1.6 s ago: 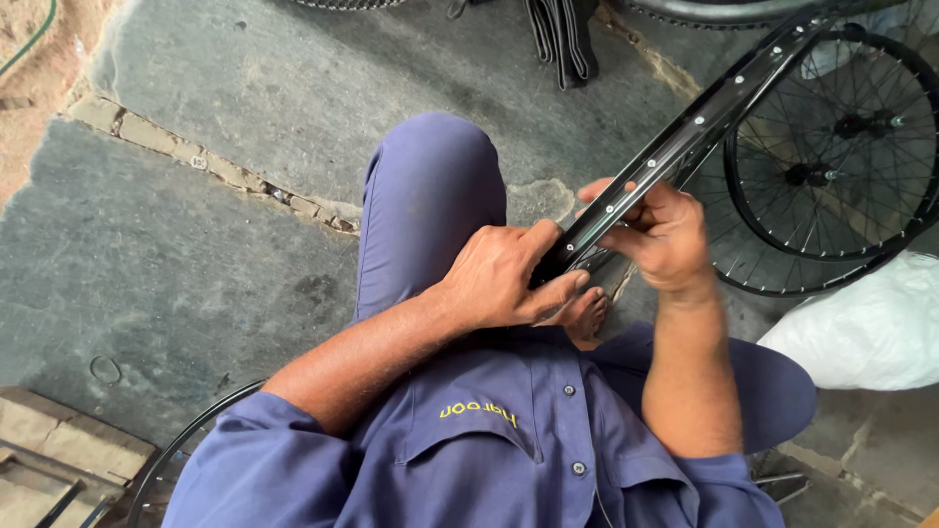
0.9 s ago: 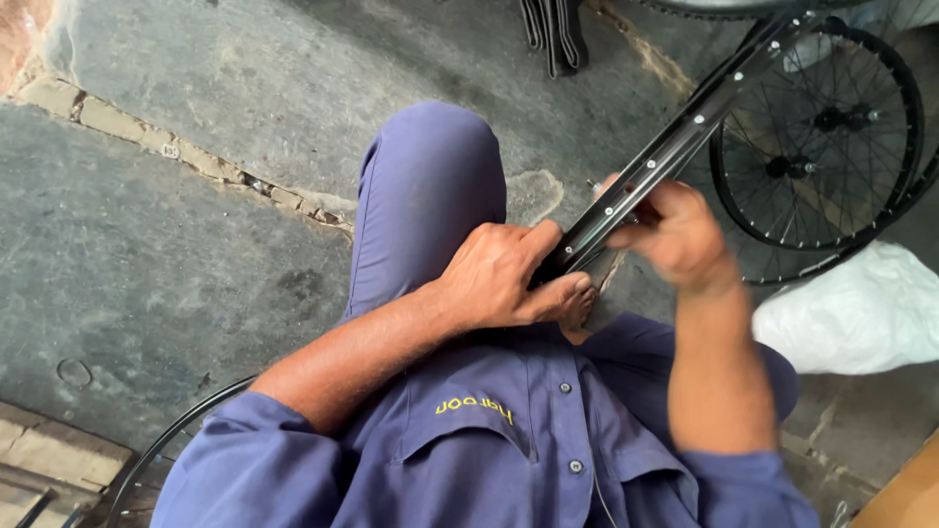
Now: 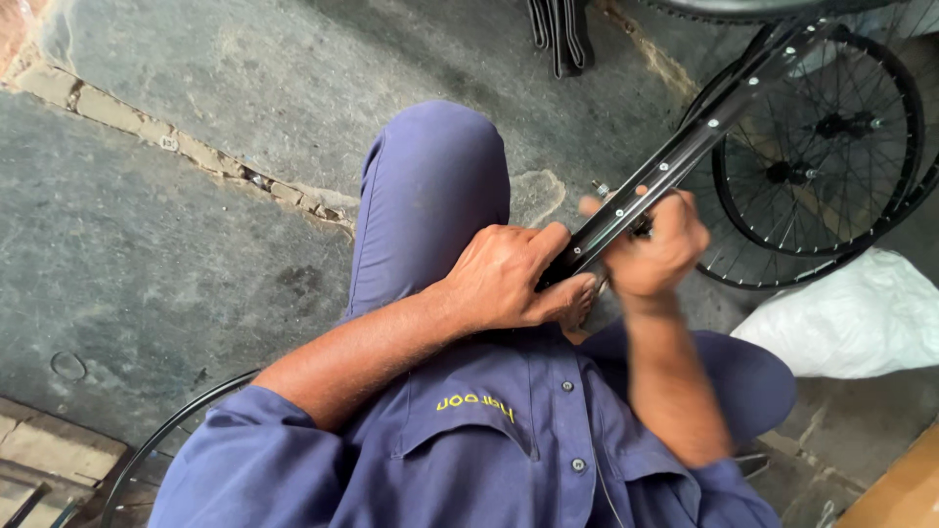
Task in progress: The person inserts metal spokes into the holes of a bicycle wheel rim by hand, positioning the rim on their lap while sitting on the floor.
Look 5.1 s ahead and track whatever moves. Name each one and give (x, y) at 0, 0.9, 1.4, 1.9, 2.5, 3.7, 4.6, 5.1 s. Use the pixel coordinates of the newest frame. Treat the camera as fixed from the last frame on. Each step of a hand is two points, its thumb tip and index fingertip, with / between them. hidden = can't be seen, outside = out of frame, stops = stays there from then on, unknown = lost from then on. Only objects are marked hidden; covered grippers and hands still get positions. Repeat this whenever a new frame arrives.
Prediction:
black spoked bicycle wheel: (657, 176) (649, 171) (648, 172) (653, 169) (646, 166) (640, 164) (649, 166) (671, 163)
left hand: (587, 287)/(547, 260) (582, 283)/(541, 256) (579, 283)/(537, 259) (580, 284)/(539, 260) (578, 279)/(538, 252) (578, 276)/(536, 254) (593, 275)/(551, 241) (578, 272)/(562, 229)
right hand: (585, 199)/(637, 193) (585, 202)/(628, 204) (588, 221)/(603, 190) (630, 218)/(624, 185) (598, 212)/(612, 190) (618, 195)/(605, 165) (634, 210)/(626, 185) (632, 261)/(647, 247)

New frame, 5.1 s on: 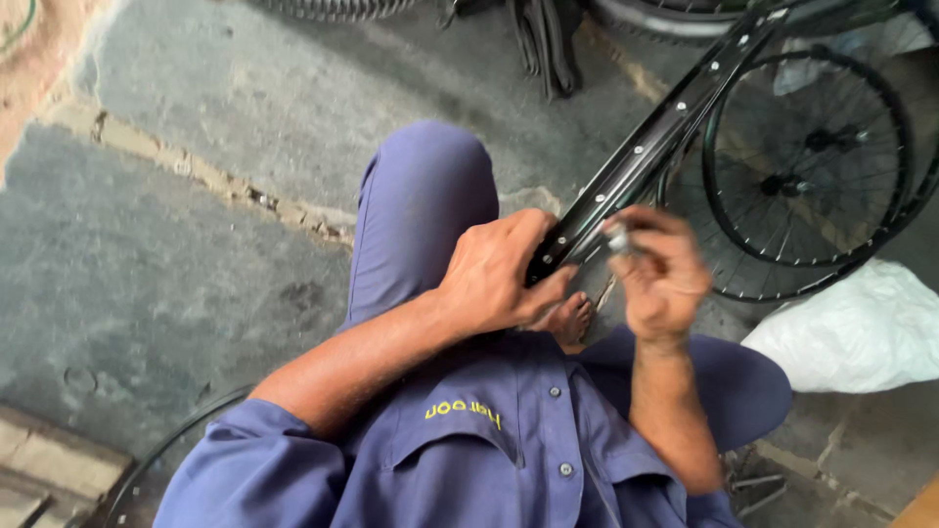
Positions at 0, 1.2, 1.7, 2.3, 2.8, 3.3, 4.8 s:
black spoked bicycle wheel: (646, 169) (602, 167) (602, 161) (600, 172) (602, 163) (602, 162) (585, 166)
left hand: (567, 276)/(549, 235) (543, 289)/(520, 251) (543, 280)/(519, 247) (550, 281)/(525, 247) (543, 283)/(516, 250) (546, 282)/(517, 252) (539, 271)/(509, 247)
right hand: (618, 263)/(632, 250) (573, 230)/(590, 210) (563, 197)/(586, 165) (581, 201)/(607, 189) (546, 215)/(547, 193) (547, 204)/(580, 198) (576, 197)/(570, 181)

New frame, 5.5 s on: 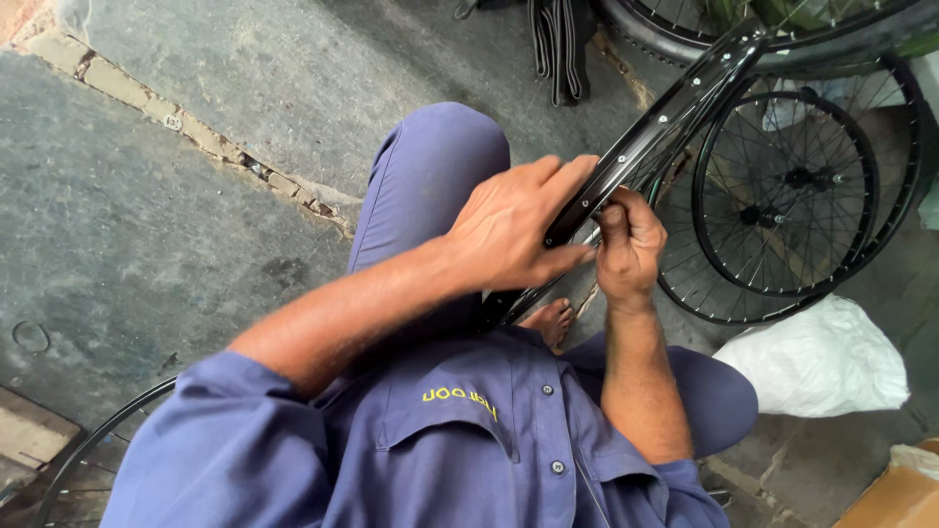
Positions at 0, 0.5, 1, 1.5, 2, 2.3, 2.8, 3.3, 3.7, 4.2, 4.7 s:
black spoked bicycle wheel: (625, 173) (632, 179) (636, 175) (644, 170) (648, 174) (650, 173) (652, 177) (645, 175) (653, 180) (654, 182) (646, 177)
left hand: (582, 256)/(591, 162) (584, 275)/(602, 160) (630, 200)/(621, 144) (571, 278)/(567, 208) (573, 284)/(541, 251) stops
right hand: (611, 207)/(598, 192) (607, 209)/(597, 191) (614, 201)/(609, 198) (633, 180)/(619, 167) (593, 181)/(614, 198) (628, 228)/(611, 185) (584, 192)/(596, 185) (585, 186)/(611, 206) (617, 240)/(631, 207) (638, 211)/(614, 190) (601, 218)/(616, 200)

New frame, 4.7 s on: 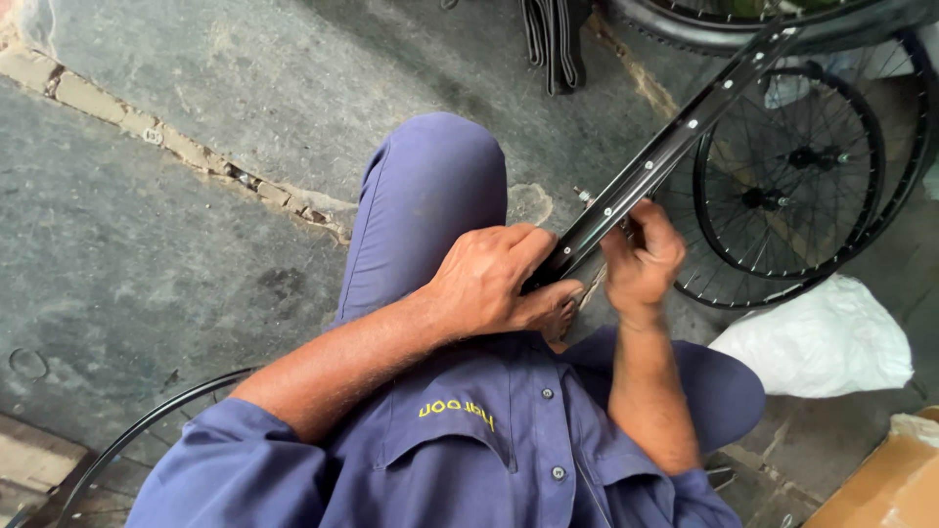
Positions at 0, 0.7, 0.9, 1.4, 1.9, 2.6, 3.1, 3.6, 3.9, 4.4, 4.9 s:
black spoked bicycle wheel: (646, 173) (643, 175) (645, 175) (642, 187) (657, 179) (646, 176) (667, 199) (675, 186) (675, 180) (672, 176) (662, 174)
left hand: (575, 293)/(539, 262) (573, 288)/(538, 258) (573, 289)/(536, 260) (618, 243)/(588, 198) (586, 265)/(576, 209) (578, 279)/(554, 235) (612, 280)/(580, 246) (598, 285)/(582, 251) (597, 281)/(576, 243) (596, 278)/(574, 242) (591, 273)/(567, 242)
right hand: (601, 216)/(616, 196) (600, 210)/(622, 198) (624, 209)/(609, 178) (621, 228)/(613, 200) (652, 239)/(660, 228) (643, 200)/(634, 177) (633, 218)/(664, 207) (621, 224)/(624, 182) (610, 207)/(651, 210) (617, 202)/(651, 181) (617, 226)/(618, 180)

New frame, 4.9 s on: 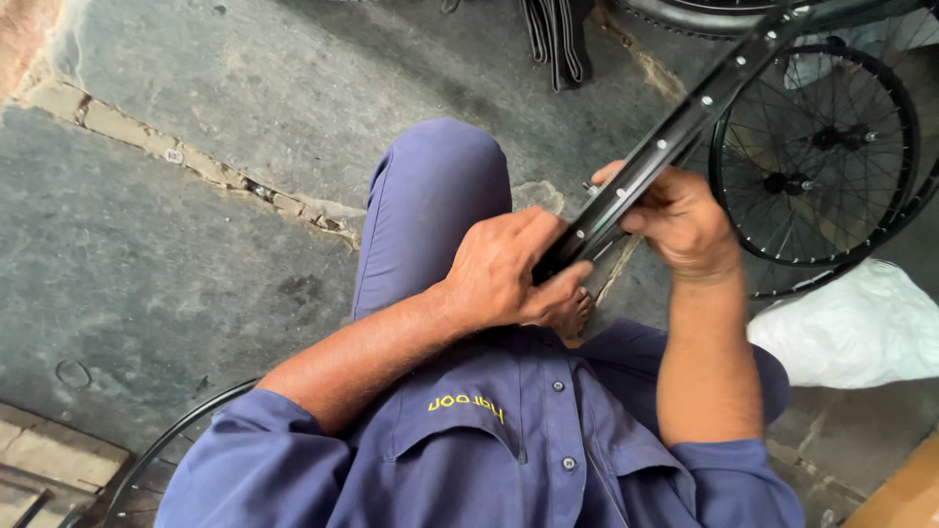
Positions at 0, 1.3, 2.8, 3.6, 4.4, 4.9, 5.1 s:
black spoked bicycle wheel: (648, 167) (616, 169) (609, 204) (599, 180) (626, 180) (605, 173) (603, 168)
left hand: (583, 273)/(556, 244) (544, 294)/(510, 270) (592, 261)/(568, 185) (519, 293)/(503, 247) (532, 293)/(513, 254) (529, 296)/(509, 259) (530, 295)/(500, 267)
right hand: (608, 224)/(607, 177) (578, 249)/(577, 206) (564, 253)/(563, 209) (569, 221)/(582, 197) (579, 225)/(584, 191) (538, 209)/(533, 184) (559, 213)/(555, 181)

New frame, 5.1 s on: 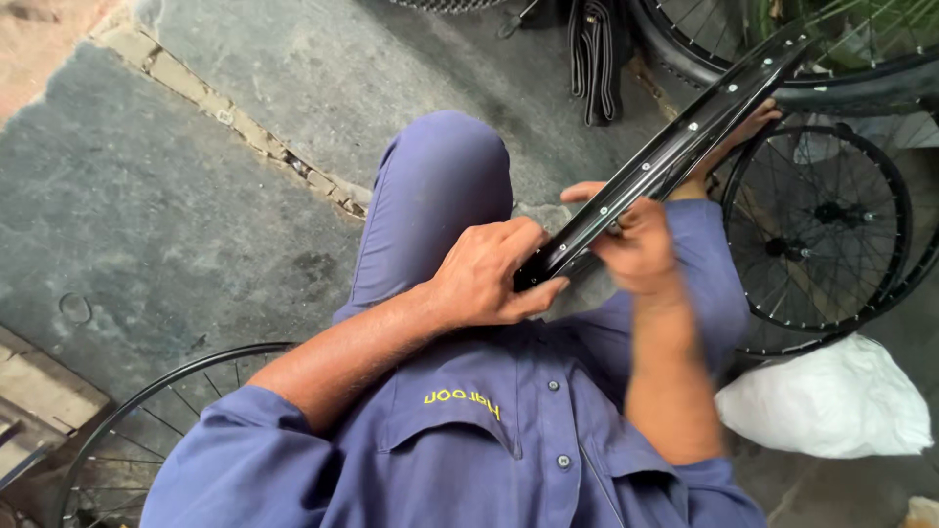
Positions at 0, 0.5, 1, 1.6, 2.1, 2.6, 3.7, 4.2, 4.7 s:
black spoked bicycle wheel: (646, 176) (639, 175) (643, 181) (640, 182) (648, 182) (624, 183) (621, 176) (621, 174) (626, 165)
left hand: (559, 286)/(535, 254) (555, 289)/(534, 256) (561, 290)/(536, 259) (559, 288)/(537, 259) (562, 288)/(542, 256) (626, 181)/(591, 152) (564, 274)/(545, 219) stops
right hand: (592, 215)/(593, 185) (593, 222)/(617, 205) (595, 213)/(621, 198) (616, 234)/(606, 205) (609, 216)/(629, 202) (615, 218)/(624, 204) (586, 191)/(607, 178) (587, 213)/(611, 184) (587, 218)/(589, 188)

